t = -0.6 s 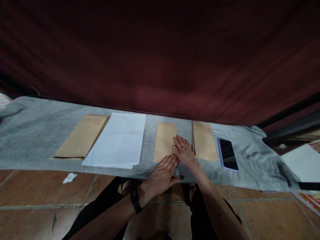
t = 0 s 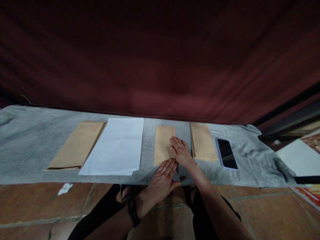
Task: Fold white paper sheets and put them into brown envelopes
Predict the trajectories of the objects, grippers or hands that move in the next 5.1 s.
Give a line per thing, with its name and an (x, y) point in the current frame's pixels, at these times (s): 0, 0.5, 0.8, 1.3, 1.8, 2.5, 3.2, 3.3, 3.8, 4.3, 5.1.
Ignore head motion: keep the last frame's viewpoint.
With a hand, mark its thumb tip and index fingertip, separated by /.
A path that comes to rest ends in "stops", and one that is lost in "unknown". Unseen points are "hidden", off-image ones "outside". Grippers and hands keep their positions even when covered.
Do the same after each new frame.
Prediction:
brown envelope: (165, 146) (165, 146) (166, 146) (165, 146) (166, 147) (166, 147) (165, 146) (165, 146) (165, 146) (165, 146) (167, 140)
left hand: (180, 184)/(177, 164) (179, 185)/(176, 164) (178, 185)/(176, 164) (178, 186)/(176, 164) (178, 186)/(176, 165) (178, 186)/(176, 165) (178, 186)/(175, 166) (178, 185)/(175, 167) (177, 186)/(173, 171) (170, 181)/(172, 169) (160, 164)/(168, 157)
right hand: (171, 149)/(170, 140) (167, 145)/(166, 135) (167, 135)/(168, 128) (164, 148)/(162, 138) (161, 140)/(158, 134) (158, 142)/(155, 134) (160, 156)/(155, 146) (160, 157)/(155, 148) (162, 167)/(156, 158) (170, 166)/(164, 161) (174, 163)/(167, 155)

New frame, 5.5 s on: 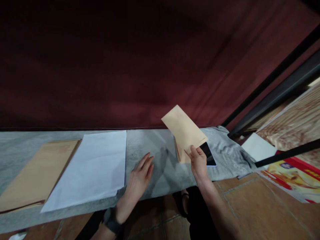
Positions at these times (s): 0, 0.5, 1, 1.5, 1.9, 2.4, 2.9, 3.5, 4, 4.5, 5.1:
brown envelope: (185, 129) (188, 145) stops
white paper sheet: (93, 167) (93, 167) (93, 167) (93, 167) (93, 167) (93, 167) (93, 166) (110, 164) (147, 158) (155, 159) (154, 158)
left hand: (152, 166)/(154, 158) (156, 176)/(161, 173) (156, 177)/(161, 176) (153, 174)/(157, 172) (151, 183)/(156, 179) (149, 180)/(153, 180) (114, 163)/(110, 157) (122, 171)/(116, 167) (119, 165)/(121, 157) (127, 165)/(134, 158) (154, 171)/(152, 159)
right hand: (191, 148)/(190, 149) (186, 158)/(187, 160) (185, 159)/(184, 162) (177, 163)/(176, 164) (125, 169)/(129, 169) (133, 174)/(134, 178) (117, 170)/(118, 173) (131, 167)/(134, 170) (164, 163)/(167, 162) (171, 164)/(172, 163) (172, 165)/(170, 157)

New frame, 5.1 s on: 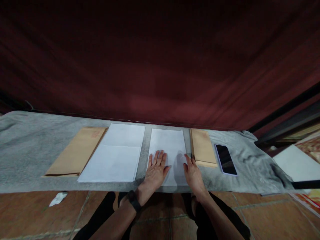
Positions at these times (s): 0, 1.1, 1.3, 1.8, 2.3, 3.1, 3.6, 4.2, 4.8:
left hand: (167, 166)/(166, 155) (175, 173)/(173, 159) (172, 176)/(176, 164) (160, 166)/(157, 153) (171, 162)/(172, 150) (164, 145)/(162, 138) (167, 138)/(165, 132) (160, 137)/(156, 131) (167, 140)/(167, 133)
right hand: (186, 164)/(185, 156) (179, 163)/(176, 155) (166, 167)/(164, 157) (173, 167)/(176, 154) (174, 161)/(172, 150) (175, 152)/(178, 143) (169, 143)/(169, 136) (177, 142)/(181, 136) (171, 143)/(172, 138)

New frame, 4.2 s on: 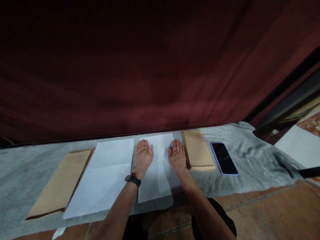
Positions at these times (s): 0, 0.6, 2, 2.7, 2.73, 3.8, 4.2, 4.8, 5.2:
white paper sheet: (158, 165) (159, 165) (159, 164) (160, 163) (160, 164) (156, 172) (156, 169) (157, 164) (157, 162)
left hand: (151, 148)/(147, 141) (159, 149)/(159, 141) (155, 161)/(153, 151) (154, 198)/(157, 181) (154, 199)/(157, 182) (140, 207)/(145, 196) (139, 183)/(142, 182) (140, 168)/(138, 174) (141, 162)/(139, 168)
right hand: (170, 149)/(174, 141) (164, 152)/(165, 145) (164, 154)/(166, 144) (173, 188)/(171, 173) (173, 190)/(171, 174) (178, 191)/(176, 194) (177, 173)/(176, 177) (175, 166)/(177, 167) (174, 161)/(177, 161)

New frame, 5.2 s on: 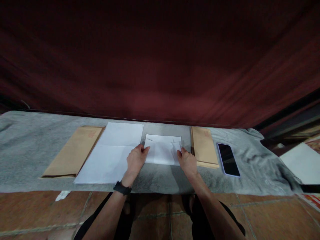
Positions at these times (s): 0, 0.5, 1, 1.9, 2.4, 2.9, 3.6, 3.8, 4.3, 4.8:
left hand: (148, 147)/(145, 153) (146, 149)/(145, 155) (146, 147)/(145, 149) (147, 148)/(143, 148) (146, 148)/(143, 148) (144, 152)/(144, 148) (140, 153)/(142, 149) (148, 153)/(148, 148) (159, 160)/(162, 148) (154, 155)/(149, 146)
right hand: (179, 152)/(181, 153) (179, 148)/(181, 149) (179, 147)/(183, 146) (167, 150)/(166, 143) (161, 155)/(162, 146) (165, 158)/(166, 148) (163, 162)/(165, 151) (164, 159)/(165, 150) (161, 158)/(162, 148) (173, 157)/(175, 146)

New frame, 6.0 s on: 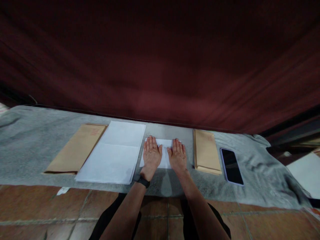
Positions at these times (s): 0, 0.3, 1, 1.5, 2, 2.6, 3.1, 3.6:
left hand: (160, 146)/(153, 138) (156, 146)/(150, 139) (162, 162)/(166, 150) (157, 160)/(156, 149) (155, 164)/(160, 151) (163, 173)/(162, 158) (161, 169)/(155, 153) (161, 165)/(161, 151)
right hand: (169, 149)/(174, 141) (174, 149)/(181, 142) (166, 163)/(167, 152) (174, 162)/(177, 151) (172, 164)/(174, 151) (166, 174)/(170, 158) (171, 171)/(177, 156) (170, 165)/(174, 151)

